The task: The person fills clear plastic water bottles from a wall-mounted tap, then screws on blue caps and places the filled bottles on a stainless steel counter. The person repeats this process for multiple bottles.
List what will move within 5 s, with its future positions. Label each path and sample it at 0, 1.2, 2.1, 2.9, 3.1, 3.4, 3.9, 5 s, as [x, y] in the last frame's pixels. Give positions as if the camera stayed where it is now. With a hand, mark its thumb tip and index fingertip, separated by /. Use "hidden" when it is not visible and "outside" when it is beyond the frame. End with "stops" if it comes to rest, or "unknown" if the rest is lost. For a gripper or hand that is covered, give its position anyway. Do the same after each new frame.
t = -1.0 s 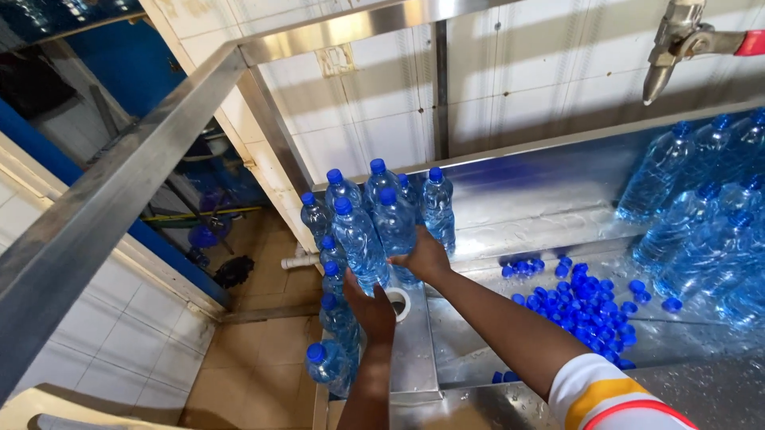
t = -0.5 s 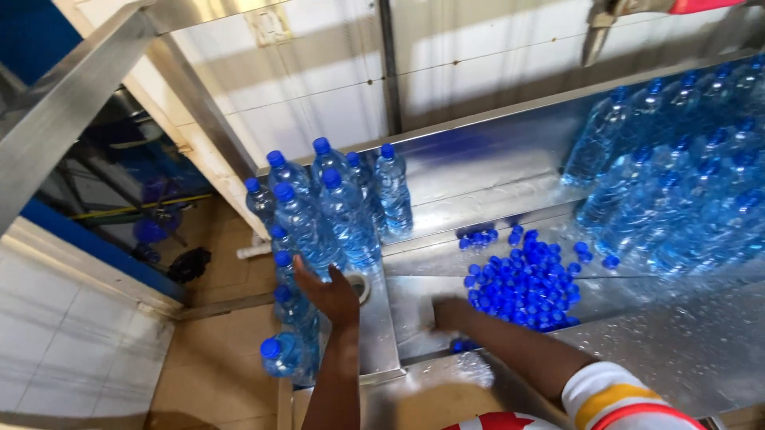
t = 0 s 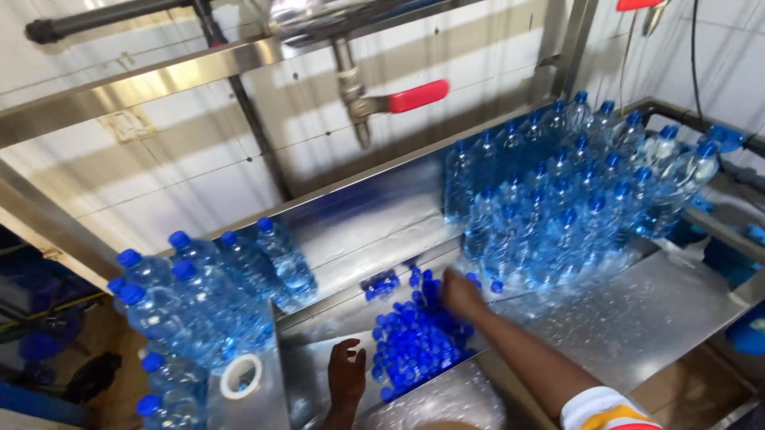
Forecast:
clear water bottle with blue cap: [480, 231] [437, 326] [337, 361] [315, 383] [313, 372] [295, 383] [259, 387] [189, 407]
left hand: [362, 349]/[360, 339] [370, 357]/[374, 354] [309, 412]/[278, 395] [249, 410]/[262, 402] [264, 419]/[243, 399] [224, 425]/[254, 412] outside/[211, 429] [213, 403]/[133, 417]
right hand: [444, 286]/[443, 286] [465, 267]/[444, 267] [374, 272]/[361, 281] [356, 299]/[371, 300] [361, 284]/[383, 308] [337, 295]/[350, 294] [282, 301]/[300, 311] [394, 385]/[385, 369]

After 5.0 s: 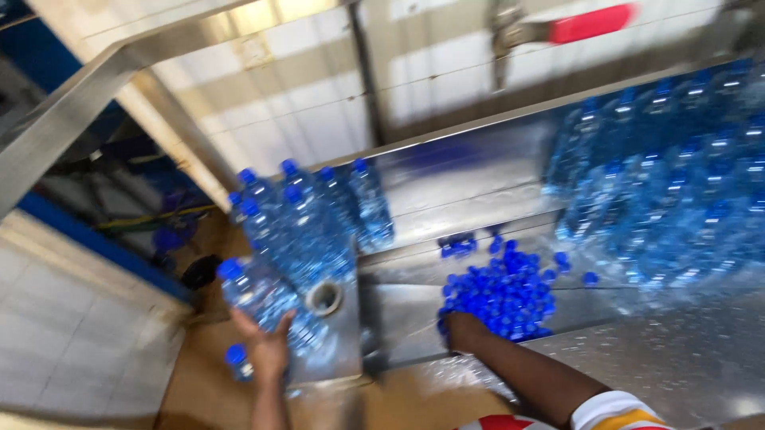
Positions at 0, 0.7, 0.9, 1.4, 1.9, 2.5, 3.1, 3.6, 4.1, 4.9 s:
clear water bottle with blue cap: [592, 204] [598, 198] [589, 203] [555, 246] [469, 309] [428, 317] [396, 302] [359, 309] [334, 288] [295, 306]
left hand: [292, 310]/[232, 304] [421, 295]/[390, 277] [437, 299]/[412, 280] [430, 302]/[428, 301] [428, 333]/[406, 328] [360, 322]/[376, 335] [353, 330]/[333, 316] [372, 350]/[325, 340] [367, 318]/[321, 316] [475, 303]/[465, 283]
right hand: [449, 339]/[442, 322] [588, 161]/[588, 164] [576, 172]/[565, 166] [547, 209]/[549, 209] [508, 246]/[495, 261] [487, 245]/[466, 227] [457, 231]/[453, 244] [371, 239]/[388, 244] [372, 268]/[375, 256] [485, 277]/[481, 274]

